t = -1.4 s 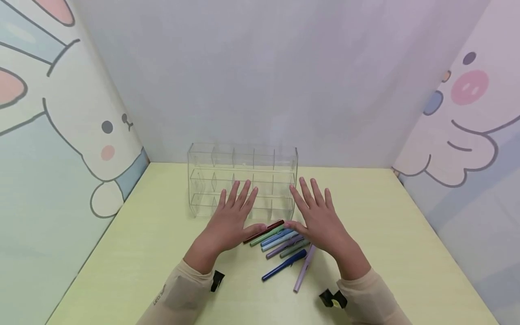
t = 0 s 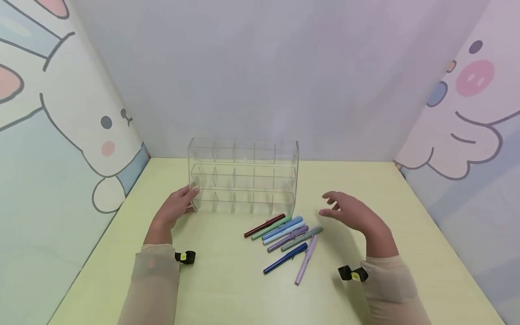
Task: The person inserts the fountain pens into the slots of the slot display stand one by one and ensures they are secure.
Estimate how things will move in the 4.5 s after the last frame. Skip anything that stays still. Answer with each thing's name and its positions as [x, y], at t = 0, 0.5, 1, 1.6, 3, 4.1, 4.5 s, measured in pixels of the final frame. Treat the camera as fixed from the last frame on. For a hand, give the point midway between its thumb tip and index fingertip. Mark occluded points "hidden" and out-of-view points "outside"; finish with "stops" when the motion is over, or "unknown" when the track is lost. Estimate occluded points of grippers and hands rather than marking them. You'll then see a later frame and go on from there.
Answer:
gray-green fountain pen: [301, 239] [301, 239] [302, 238] [304, 222] [283, 164] [262, 135] [248, 126]
right hand: [323, 207] [319, 233] [321, 233] [322, 212] [300, 148] [274, 115] [261, 105]

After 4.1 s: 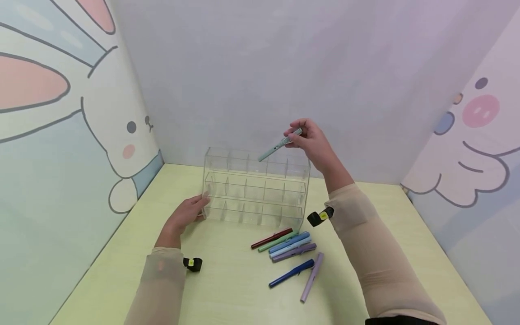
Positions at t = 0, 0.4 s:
gray-green fountain pen: [280, 144] [268, 136]
right hand: [290, 129] [278, 119]

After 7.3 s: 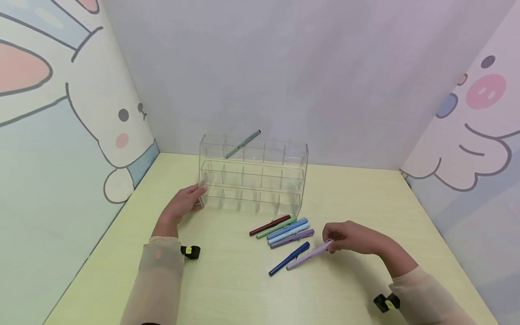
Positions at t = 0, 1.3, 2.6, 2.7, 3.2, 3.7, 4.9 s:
light lilac fountain pen: [310, 255] [307, 235] [291, 188] [290, 184] [287, 171] [284, 151] [275, 133]
right hand: [329, 249] [319, 222] [302, 171] [301, 168] [296, 153] [297, 132] [288, 115]

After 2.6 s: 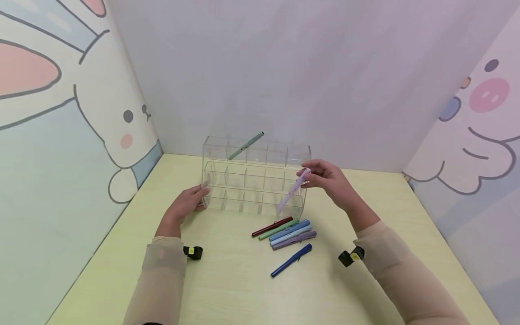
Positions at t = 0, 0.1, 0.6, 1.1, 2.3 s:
light lilac fountain pen: [294, 190] [293, 185] [290, 173] [287, 153] [278, 135]
right hand: [304, 172] [304, 169] [299, 155] [300, 134] [291, 117]

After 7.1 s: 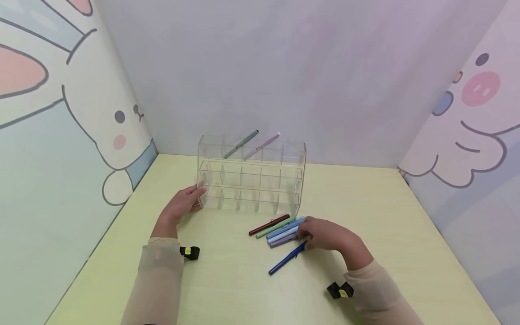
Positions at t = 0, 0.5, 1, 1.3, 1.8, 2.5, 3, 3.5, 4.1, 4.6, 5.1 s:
dark blue fountain pen: [288, 257] [289, 257] [287, 253] [290, 248] [294, 238] [298, 229] [296, 226] [300, 214] [301, 188] [303, 154] [302, 139]
right hand: [305, 248] [305, 251] [305, 249] [309, 245] [306, 234] [303, 224] [302, 214] [311, 198] [316, 170] [319, 136] [320, 120]

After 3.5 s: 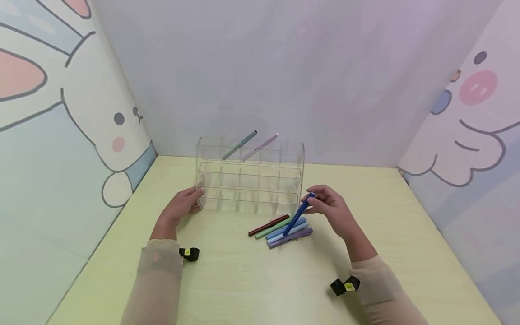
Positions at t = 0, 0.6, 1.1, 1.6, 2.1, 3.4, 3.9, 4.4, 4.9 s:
dark blue fountain pen: [298, 214] [299, 189] [301, 154] [300, 139] [301, 134] [283, 146] stops
right hand: [310, 198] [314, 170] [317, 136] [318, 121] [320, 117] [301, 130] [297, 133] stops

